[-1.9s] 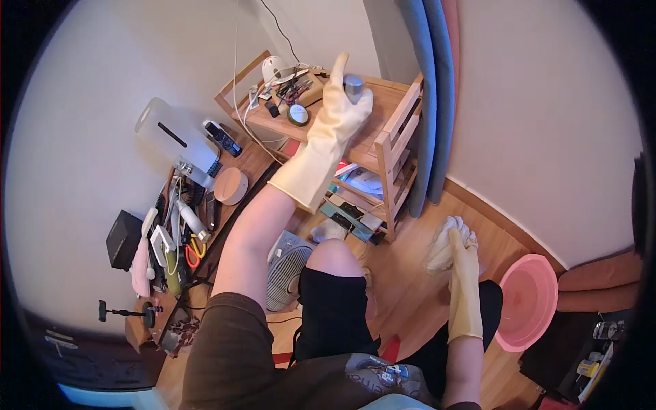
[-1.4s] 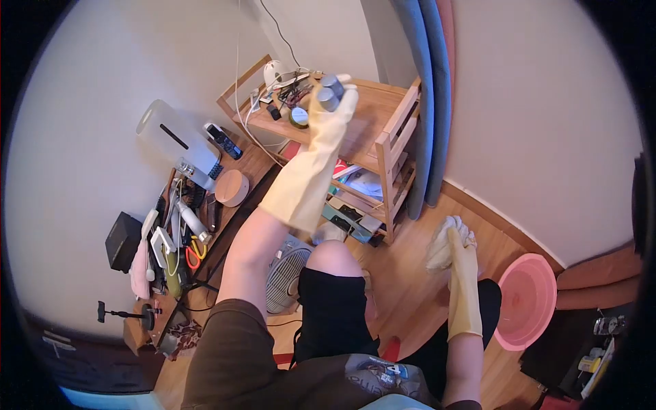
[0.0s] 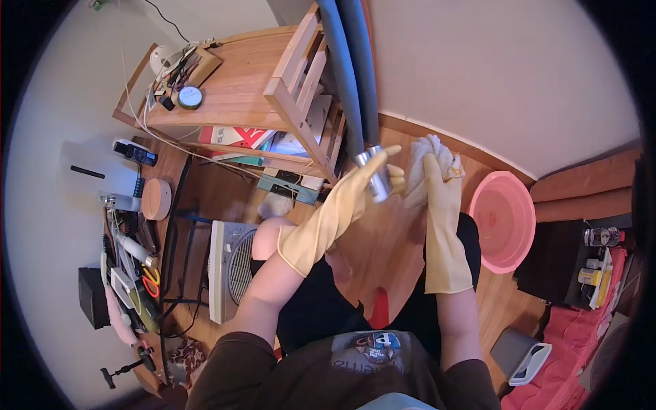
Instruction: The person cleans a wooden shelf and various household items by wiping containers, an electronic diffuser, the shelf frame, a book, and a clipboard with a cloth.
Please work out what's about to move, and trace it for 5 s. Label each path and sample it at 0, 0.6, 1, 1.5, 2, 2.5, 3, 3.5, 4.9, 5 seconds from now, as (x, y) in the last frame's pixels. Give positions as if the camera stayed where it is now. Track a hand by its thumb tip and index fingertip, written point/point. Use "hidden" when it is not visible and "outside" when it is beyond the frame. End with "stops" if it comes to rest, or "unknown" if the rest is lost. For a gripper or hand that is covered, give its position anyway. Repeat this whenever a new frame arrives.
off-white cleaning cloth: (427, 167) (380, 182) (385, 200) (379, 209) (383, 211) (379, 212) (380, 214) (378, 210) (385, 224) (388, 214)
pair of small silver-grey bottles: (374, 174) (346, 161) (333, 168) (138, 218) (135, 213) hidden hidden hidden (138, 241) (138, 241)
clear pale blue spray bottle: (121, 202) (121, 202) (121, 202) (121, 202) (121, 202) (121, 202) (139, 180) hidden (145, 178) (145, 178)
black bottle with blue label: (136, 154) (136, 154) (136, 154) (136, 154) (136, 154) (136, 154) (136, 154) (172, 164) (154, 174) (160, 168)
left hand: (379, 154)/(394, 152) (355, 154)/(370, 156) (333, 180)/(322, 172) (133, 227)/(117, 222) (136, 225)/(115, 214) (132, 224)/(113, 218) (132, 198)/(123, 192) (152, 168)/(137, 149) (181, 174)/(175, 158) (184, 177)/(176, 162)
right hand: (428, 156)/(430, 147) (366, 191)/(369, 173) (382, 182)/(386, 167) (374, 189)/(375, 176) (379, 194)/(382, 179) (375, 199)/(378, 183) (376, 200)/(381, 184) (374, 197)/(379, 184) (380, 209)/(386, 192) (384, 197)/(391, 179)

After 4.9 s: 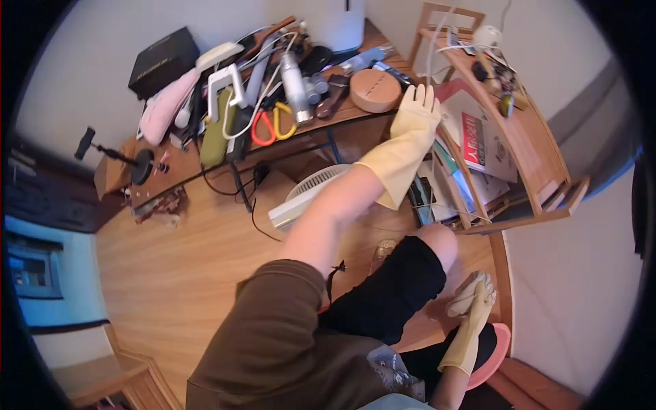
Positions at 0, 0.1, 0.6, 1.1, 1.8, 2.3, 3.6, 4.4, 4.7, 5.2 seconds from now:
off-white cleaning cloth: (468, 294) (476, 291) (512, 243) (536, 239) (507, 253) (510, 290) (521, 305) (574, 162) (547, 153) (530, 155)
white bottle with silver cap: (295, 89) (295, 89) (295, 89) (295, 89) (295, 89) (291, 73) (348, 57) (336, 61) stops
left hand: (430, 114)/(434, 98) (424, 116)/(428, 99) (502, 220)/(503, 203) (495, 238)/(501, 220) (420, 147)/(425, 115) (303, 109)/(282, 82) (340, 65)/(338, 51) (516, 140)/(509, 137) (522, 134)/(520, 144) (516, 135)/(517, 148)
right hand: (480, 285)/(486, 278) (490, 282)/(497, 275) (524, 222)/(528, 218) (531, 215)/(529, 217) (525, 235)/(526, 232) (531, 282)/(532, 276) (535, 301)/(536, 293) (586, 146)/(589, 151) (542, 139)/(559, 122) (529, 143)/(541, 121)

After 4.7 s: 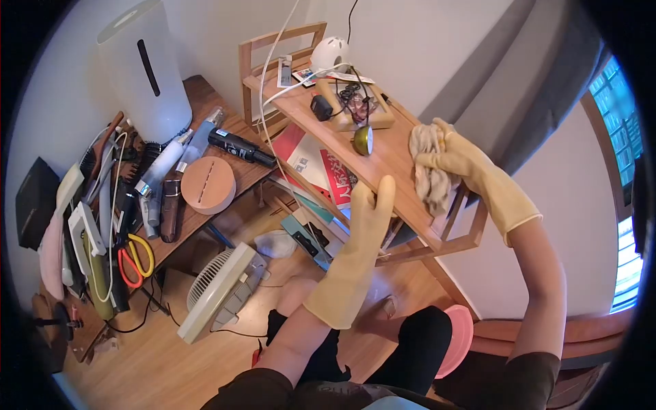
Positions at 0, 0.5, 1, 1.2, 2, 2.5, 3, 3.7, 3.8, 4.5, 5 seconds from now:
off-white cleaning cloth: (432, 167) (409, 183) (421, 169) (423, 161) (409, 119) (439, 164) (407, 204) (414, 196) stops
white egg-shaped diffuser with cord: (330, 55) (330, 55) (330, 55) (330, 55) (330, 55) (330, 55) (330, 55) (330, 55) (331, 57) (353, 41) (444, 27)
round green tin: (363, 140) (363, 140) (363, 140) (363, 140) (363, 140) (363, 140) (363, 140) (363, 140) (363, 140) (363, 140) (371, 152)
left hand: (390, 178)/(391, 187) (383, 180)/(389, 191) (376, 182)/(381, 202) (373, 181)/(378, 199) (381, 185)/(386, 196) (382, 185)/(384, 191) (375, 185)/(383, 194) (383, 186)/(388, 203) (384, 185)/(388, 204) (387, 185)/(389, 191) (387, 186)/(388, 198)
right hand: (421, 160)/(439, 123) (403, 178)/(415, 137) (418, 157)/(432, 125) (422, 149)/(439, 122) (400, 108)/(410, 83) (434, 162)/(445, 127) (406, 203)/(408, 154) (337, 68)/(362, 41) (331, 62)/(360, 32) (335, 36)/(362, 27) (473, 18)/(455, 18)

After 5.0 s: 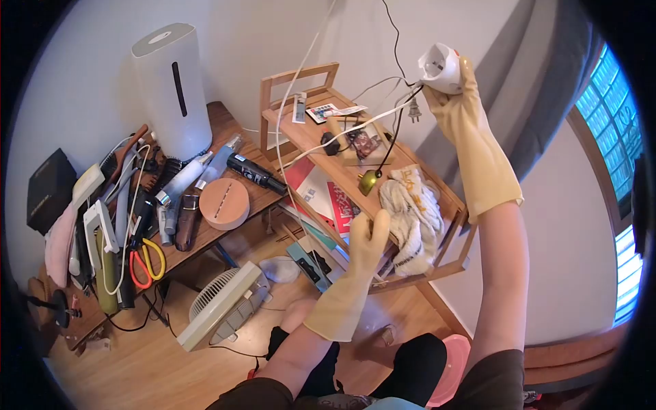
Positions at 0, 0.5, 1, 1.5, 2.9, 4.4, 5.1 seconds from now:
off-white cleaning cloth: (412, 218) (412, 218) (412, 218) (412, 218) (406, 253) (392, 261) (423, 306)
white egg-shaped diffuser with cord: (441, 69) (505, 128) (605, 182) (457, 218) (384, 246) hidden (396, 236)
left hand: (385, 214)/(386, 226) (385, 217)/(351, 193) (378, 218)/(351, 196) (356, 220)/(368, 186) (373, 228)/(394, 200) (437, 245)/(433, 224) (373, 211)/(400, 210)
right hand: (463, 60)/(449, 60) (491, 155)/(483, 132) (568, 170)/(595, 148) (438, 246)/(479, 160) (397, 264)/(422, 200) (401, 280)/(400, 264) (410, 322)/(430, 289)

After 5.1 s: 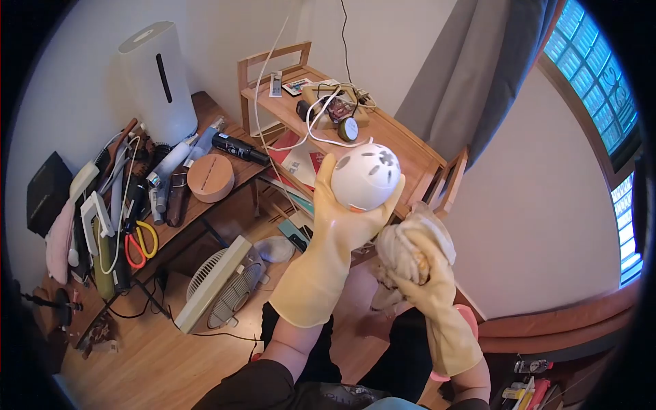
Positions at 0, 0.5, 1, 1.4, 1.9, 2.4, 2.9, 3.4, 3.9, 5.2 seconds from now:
off-white cleaning cloth: (408, 254) (412, 205) (396, 250) (435, 204) (379, 262) (457, 239) (461, 240) (443, 243) (408, 224) (461, 258)
white egg-shaped diffuser with cord: (366, 176) (374, 174) (355, 174) (368, 198) (354, 192) (407, 215) (413, 198) (412, 201) hidden (425, 170)
left hand: (341, 155)/(368, 152) (343, 156)/(379, 147) (314, 158)/(369, 147) (328, 162)/(401, 157) (311, 163)/(375, 149) (384, 201)/(399, 155) (428, 232)/(413, 151) (416, 198)/(397, 154) (376, 174)/(408, 173) (400, 147)/(423, 156)
right hand: (396, 272)/(410, 233) (393, 218)/(426, 174) (387, 260)/(403, 223) (412, 241)/(453, 184) (372, 285)/(390, 232) (447, 249)/(475, 203) (452, 252)/(491, 202) (429, 263)/(461, 210) (399, 267)/(393, 243) (454, 262)/(482, 205)

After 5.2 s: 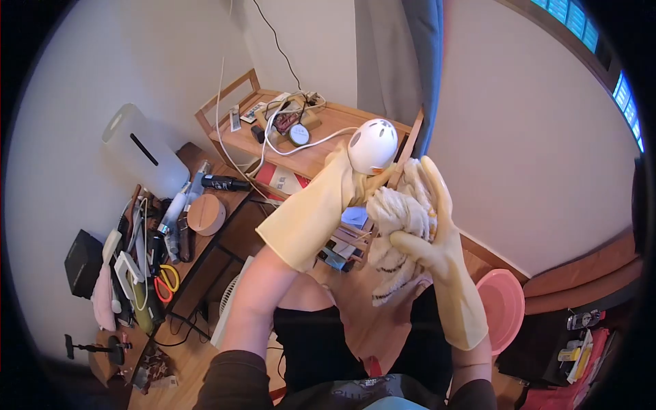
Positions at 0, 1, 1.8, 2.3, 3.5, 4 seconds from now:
off-white cleaning cloth: (399, 231) (380, 233) (404, 227) (416, 239) (428, 249) (428, 246)
white egg-shaped diffuser with cord: (373, 147) (396, 155) stops
left hand: (344, 134)/(372, 134) (346, 171)/(341, 165) (369, 177)/(364, 170) (337, 175)/(334, 196) (275, 112)/(257, 122) (286, 115)/(270, 127)
right hand: (399, 237)/(429, 163) (385, 227)/(406, 166) (429, 204)/(433, 166) (434, 229)/(428, 176) (437, 250)/(434, 182) (437, 249)/(432, 182)

